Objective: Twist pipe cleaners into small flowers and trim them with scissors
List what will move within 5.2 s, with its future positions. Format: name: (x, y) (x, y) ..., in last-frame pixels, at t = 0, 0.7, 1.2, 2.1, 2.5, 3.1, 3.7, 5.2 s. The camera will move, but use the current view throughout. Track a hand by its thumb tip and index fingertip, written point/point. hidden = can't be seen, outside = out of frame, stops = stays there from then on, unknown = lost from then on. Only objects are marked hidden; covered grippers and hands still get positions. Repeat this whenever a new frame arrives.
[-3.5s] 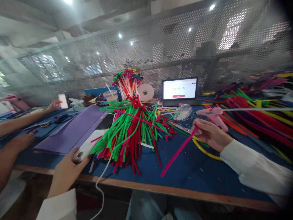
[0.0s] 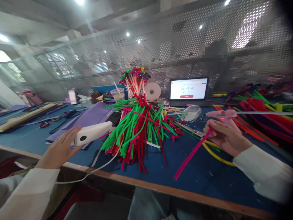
pink pipe cleaner: (193, 153) (187, 154) (177, 150) (186, 130) (182, 131) (180, 126) (180, 121) (171, 101)
white power bank with cable: (93, 133) (98, 138) (114, 141) stops
scissors with yellow and red handles: (204, 141) (204, 141) (204, 141) (204, 141) (204, 141) (204, 141) (204, 141) (211, 128)
left hand: (83, 144)/(82, 128) (94, 150)/(81, 146) unknown
right hand: (210, 123)/(211, 127) (209, 123)/(209, 127) (201, 123)/(204, 127) (201, 124)/(199, 128) (193, 137)/(195, 136) (192, 135)/(191, 135) (195, 130)/(189, 130) (212, 132)/(217, 144)

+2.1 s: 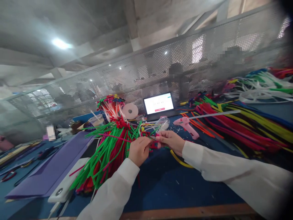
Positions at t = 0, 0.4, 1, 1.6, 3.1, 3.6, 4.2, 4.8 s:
pink pipe cleaner: (156, 144) (152, 146) (151, 141) (150, 137) (137, 121) (142, 124) (148, 123) (146, 126)
scissors with yellow and red handles: (174, 155) (174, 155) (174, 155) (174, 155) (166, 139) (165, 143) (164, 147) (165, 148)
left hand: (150, 143)/(154, 143) (151, 146)/(154, 143) (150, 144)/(155, 141) (154, 147)/(154, 141) (132, 134)/(131, 133) (134, 135)/(134, 135) (137, 136)/(137, 136) (137, 137)/(137, 137)
right hand: (156, 138)/(159, 141) (154, 152)/(157, 150) (153, 150)/(156, 149) (156, 144)/(153, 145) (164, 143)/(171, 153) unknown

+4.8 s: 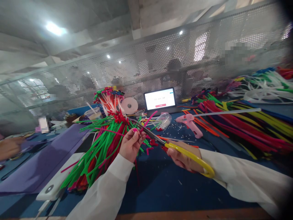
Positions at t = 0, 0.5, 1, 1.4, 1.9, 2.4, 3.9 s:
pink pipe cleaner: (147, 121) (150, 129) (150, 129) (150, 129) (150, 126) (167, 139) (166, 138)
scissors with yellow and red handles: (168, 146) (170, 133) (176, 149) (173, 150) (173, 150) (176, 153) (176, 153)
small pink pipe cleaner flower: (135, 131) (130, 128) (130, 127) (137, 127) hidden hidden hidden
left hand: (138, 133)/(137, 133) (134, 130)/(134, 131) (134, 131)/(132, 126) (140, 130)/(139, 126) (150, 127)/(152, 127) (157, 140)/(161, 136) (163, 138)/(163, 143)
right hand: (164, 148)/(173, 157) (167, 139)/(171, 144) (181, 153)/(185, 144) (178, 156)/(177, 144) (173, 143)/(174, 140) (164, 134)/(167, 137) (168, 132)/(169, 135)

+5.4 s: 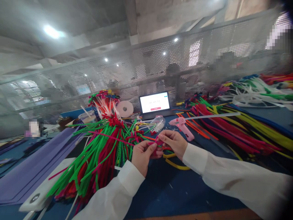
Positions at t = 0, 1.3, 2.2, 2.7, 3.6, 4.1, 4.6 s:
pink pipe cleaner: (157, 142) (160, 146) (162, 141) (159, 141) (158, 144) (157, 144) (151, 135)
left hand: (157, 144)/(157, 145) (160, 146)/(163, 151) (159, 146)/(162, 150) (156, 143)/(158, 148) (157, 144)/(160, 152) (158, 146)/(159, 150) (150, 139)/(149, 144)
right hand: (159, 135)/(158, 140) (157, 138)/(163, 147) (156, 142)/(159, 144) (161, 131)/(160, 140) (158, 135)/(159, 143) (157, 142)/(159, 143) (162, 128)/(158, 138)

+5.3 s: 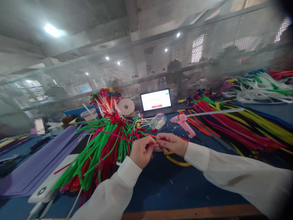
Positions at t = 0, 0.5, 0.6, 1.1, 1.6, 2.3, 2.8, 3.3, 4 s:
pink pipe cleaner: (155, 142) (158, 144) (159, 142) (161, 145) (159, 139) (159, 141) (158, 139) (159, 138) (157, 144)
right hand: (157, 141)/(160, 146) (158, 140)/(159, 146) (157, 142)/(159, 145) (159, 139)/(160, 146) (161, 138)/(161, 139) (161, 133)/(160, 136) (162, 130)/(162, 135) (159, 135)/(160, 139) (159, 142)/(160, 147)

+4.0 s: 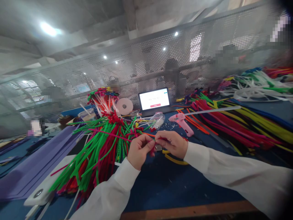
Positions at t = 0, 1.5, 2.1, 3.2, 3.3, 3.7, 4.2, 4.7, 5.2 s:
left hand: (156, 142)/(154, 147) (158, 144)/(155, 151) (158, 146)/(156, 152) (161, 145)/(162, 151) (161, 146)/(161, 151) (163, 148)/(163, 153) (162, 147)/(164, 145) (165, 151)/(166, 146) (162, 148)/(164, 147)
right hand: (158, 141)/(158, 146) (160, 143)/(160, 146) (158, 142)/(161, 143) (157, 136)/(160, 143) (158, 137)/(161, 143) (160, 140)/(164, 141) (160, 139)/(164, 140) (161, 143)/(163, 142) (160, 142)/(161, 142)

